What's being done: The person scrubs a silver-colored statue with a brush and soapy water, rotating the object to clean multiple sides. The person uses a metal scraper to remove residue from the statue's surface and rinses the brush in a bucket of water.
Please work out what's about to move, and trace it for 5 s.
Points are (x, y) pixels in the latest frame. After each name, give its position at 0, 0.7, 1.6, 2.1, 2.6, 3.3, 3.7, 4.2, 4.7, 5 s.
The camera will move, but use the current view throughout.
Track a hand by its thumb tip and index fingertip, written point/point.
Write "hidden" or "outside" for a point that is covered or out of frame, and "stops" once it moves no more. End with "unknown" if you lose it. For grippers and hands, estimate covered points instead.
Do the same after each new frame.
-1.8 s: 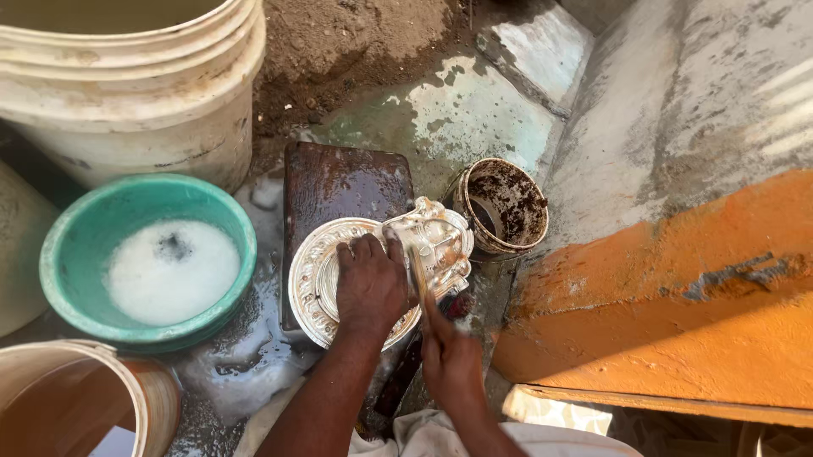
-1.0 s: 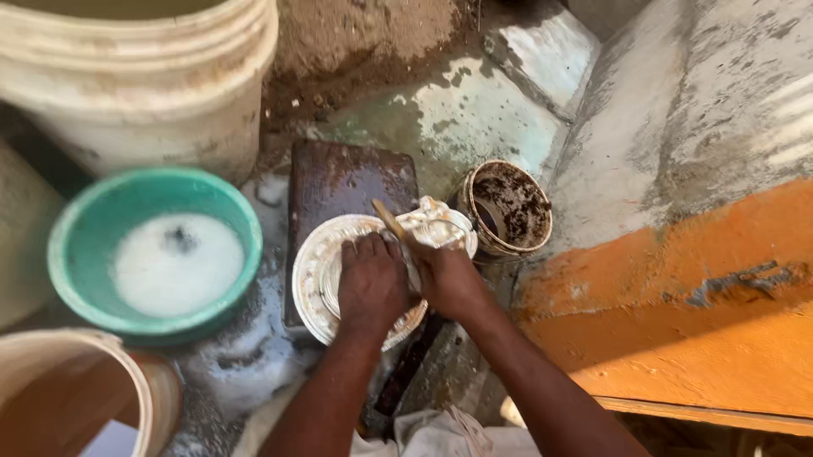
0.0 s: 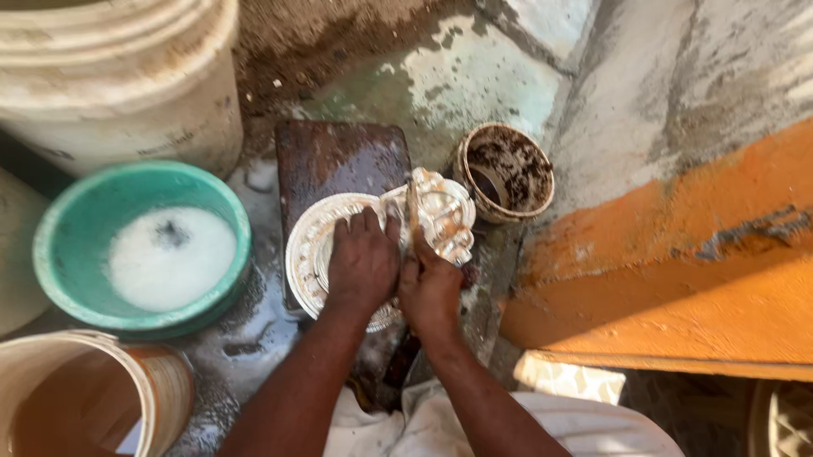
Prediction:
silver deity face statue: (384, 241) (384, 246) (394, 263) (391, 259) (388, 264) (397, 262) (390, 254) (386, 242) stops
slim wooden-handled brush: (414, 222) (419, 284) (423, 264) (438, 281) (520, 288) (484, 292) (408, 260) (420, 269) (406, 259) (413, 258)
left hand: (397, 279)/(388, 234) (404, 282)/(373, 218) (417, 288)/(359, 232) (417, 283)/(360, 227) (396, 309)/(371, 237) (438, 298)/(378, 264) (416, 296)/(377, 239) (426, 300)/(376, 234) (415, 291)/(375, 219) (414, 287)/(371, 216)
right hand: (416, 290)/(419, 265) (428, 311)/(424, 284) (455, 299)/(429, 269) (460, 295)/(427, 269) (523, 315)/(531, 284) (496, 340)/(498, 306) (433, 309)/(424, 277) (439, 303)/(426, 269) (438, 300)/(429, 266) (425, 288)/(417, 256)

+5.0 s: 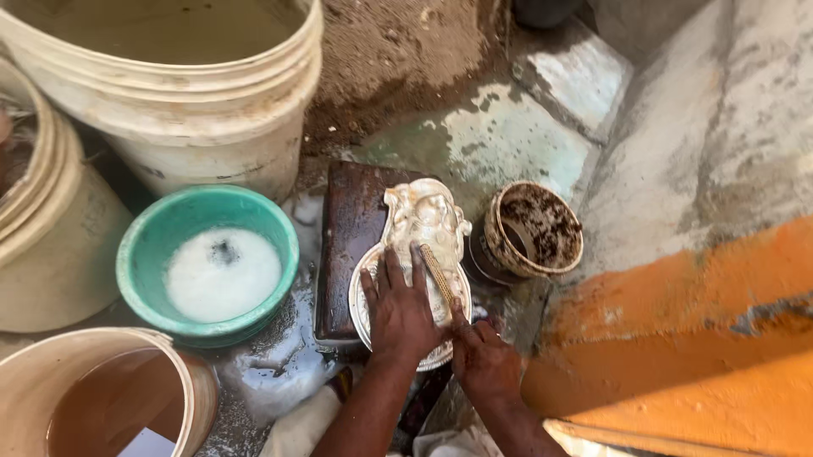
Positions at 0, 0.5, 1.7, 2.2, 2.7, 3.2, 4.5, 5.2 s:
silver deity face statue: (417, 267) (418, 263) (421, 279) (436, 269) (454, 276) (442, 266) (439, 252) (445, 256)
slim wooden-handled brush: (441, 282) (443, 282) (499, 306) (445, 238) (455, 234) (466, 230) (452, 266) (454, 252)
left hand: (440, 309)/(406, 237) (453, 319)/(410, 240) (433, 219)/(403, 193) (413, 237)/(364, 217) (428, 291)/(382, 230) (433, 303)/(413, 231) (436, 280)/(406, 220) (438, 288)/(439, 217)
right hand: (449, 312)/(445, 279) (469, 328)/(461, 299) (474, 334)/(505, 301) (452, 283)/(453, 253) (240, 246)/(238, 249) (482, 278)/(475, 246) (460, 326)/(459, 295) (443, 289)/(446, 274)

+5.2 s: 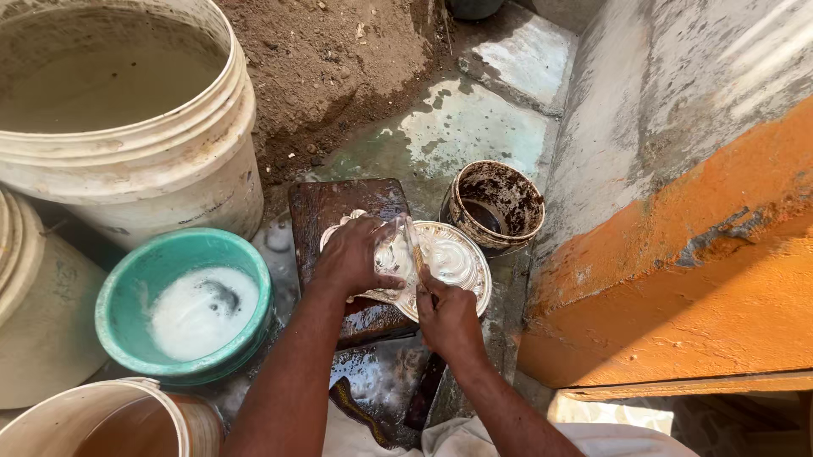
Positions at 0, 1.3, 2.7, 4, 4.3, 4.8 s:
silver deity face statue: (406, 264) (383, 273) (387, 284) (382, 272) stops
slim wooden-handled brush: (417, 258) (387, 261) (398, 297) (386, 295) (392, 291) (414, 321)
left hand: (405, 296)/(395, 228) (389, 306)/(365, 256) (385, 306)/(355, 260) (376, 301)/(350, 255) (385, 300)/(350, 256) (387, 306)/(350, 253)
right hand: (412, 295)/(414, 281) (401, 312)/(404, 287) (407, 323)/(396, 288) (393, 320)/(390, 296) (413, 338)/(399, 304) (439, 346)/(429, 314)

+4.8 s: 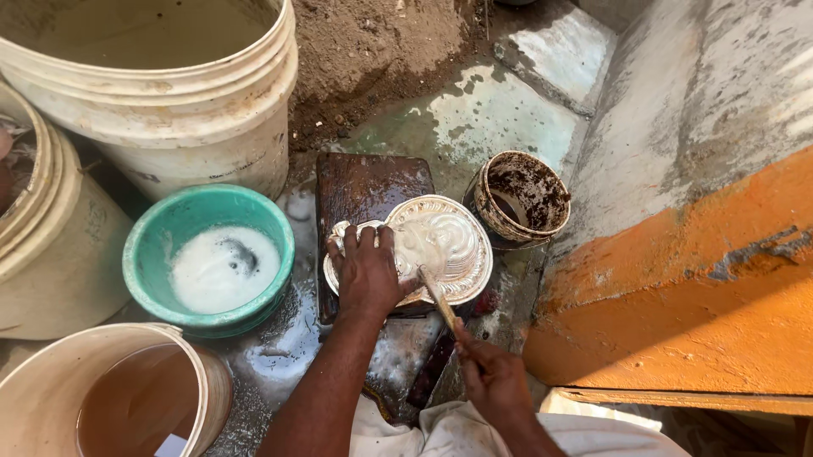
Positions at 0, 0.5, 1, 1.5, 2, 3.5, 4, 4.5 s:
slim wooden-handled brush: (441, 305) (437, 265) (433, 250) (437, 226) (439, 237) (450, 302) (446, 280) (455, 226)
left hand: (414, 287)/(382, 230) (415, 286)/(401, 231) (420, 289)/(404, 233) (416, 288)/(420, 227) (420, 276)/(424, 229) (415, 279)/(432, 228) (425, 270)/(442, 221) (427, 272)/(441, 227)
right hand: (463, 332)/(457, 300) (443, 303)/(445, 281) (462, 306)/(458, 274) (439, 274)/(442, 256) (441, 278)/(443, 255) (459, 345)/(456, 317) (443, 298)/(450, 273) (449, 276)/(452, 258)

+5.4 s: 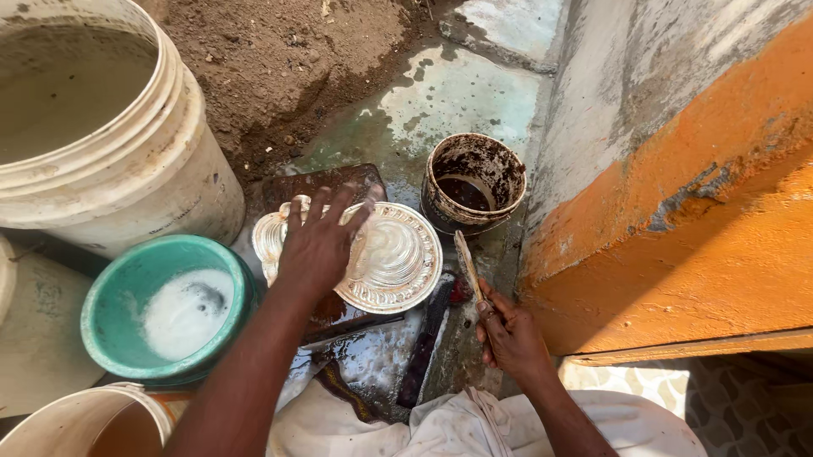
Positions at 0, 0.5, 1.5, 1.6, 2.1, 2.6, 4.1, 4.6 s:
silver deity face statue: (353, 251) (354, 262) (353, 271) (349, 264) (360, 262) (358, 256) (374, 263) (374, 263)
slim wooden-handled brush: (470, 273) (440, 292) (446, 287) (438, 287) (425, 303) (484, 285) (506, 304) (506, 304)
large black-handled brush: (426, 343) (426, 343) (426, 343) (426, 343) (426, 343) (426, 343) (546, 339) (488, 326)
left hand: (340, 231)/(370, 201) (393, 309)/(367, 317) (310, 288)/(302, 275) (301, 271)/(290, 260) (305, 263)/(288, 248) (371, 310)/(322, 260) outside outside
right hand: (474, 307)/(473, 283) (452, 318)/(446, 299) (462, 328)/(456, 294) (457, 331)/(450, 297) (459, 341)/(448, 307) (481, 313)/(479, 281) (566, 302)/(560, 269) (514, 310)/(515, 269)

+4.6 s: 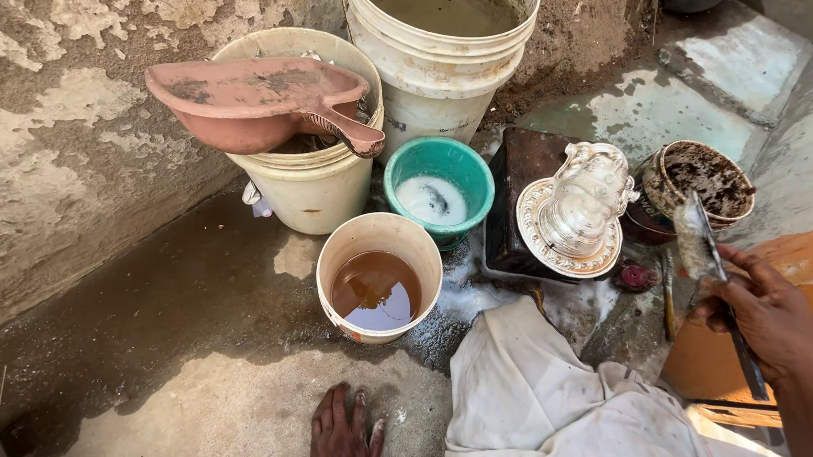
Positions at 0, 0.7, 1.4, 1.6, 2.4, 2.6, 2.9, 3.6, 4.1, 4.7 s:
large black-handled brush: (718, 286) (682, 227) (673, 134) (686, 194) (730, 250) (748, 297) (756, 317) outside outside (776, 360)
small cream and orange bucket of brown water: (379, 277) (379, 277) (379, 277) (379, 277) (381, 285) (390, 293) (343, 284) (357, 267) (360, 278) (360, 278)
left hand: (378, 420)/(359, 391) (382, 419)/(364, 390) (365, 408)/(349, 384) (372, 419)/(354, 392) (350, 342)/(320, 349) (354, 319)/(329, 317) (290, 284)/(278, 279) (336, 234)/(316, 225) (601, 448)/(600, 436) outside
right hand: (723, 293)/(729, 264) (672, 263)/(679, 234) (651, 177)/(654, 136) (665, 204)/(667, 168) (700, 294)/(716, 263) (695, 310)/(713, 280) (712, 327)/(733, 296) (758, 373)/(769, 340) (755, 361)/(768, 332) (728, 362)/(740, 330)

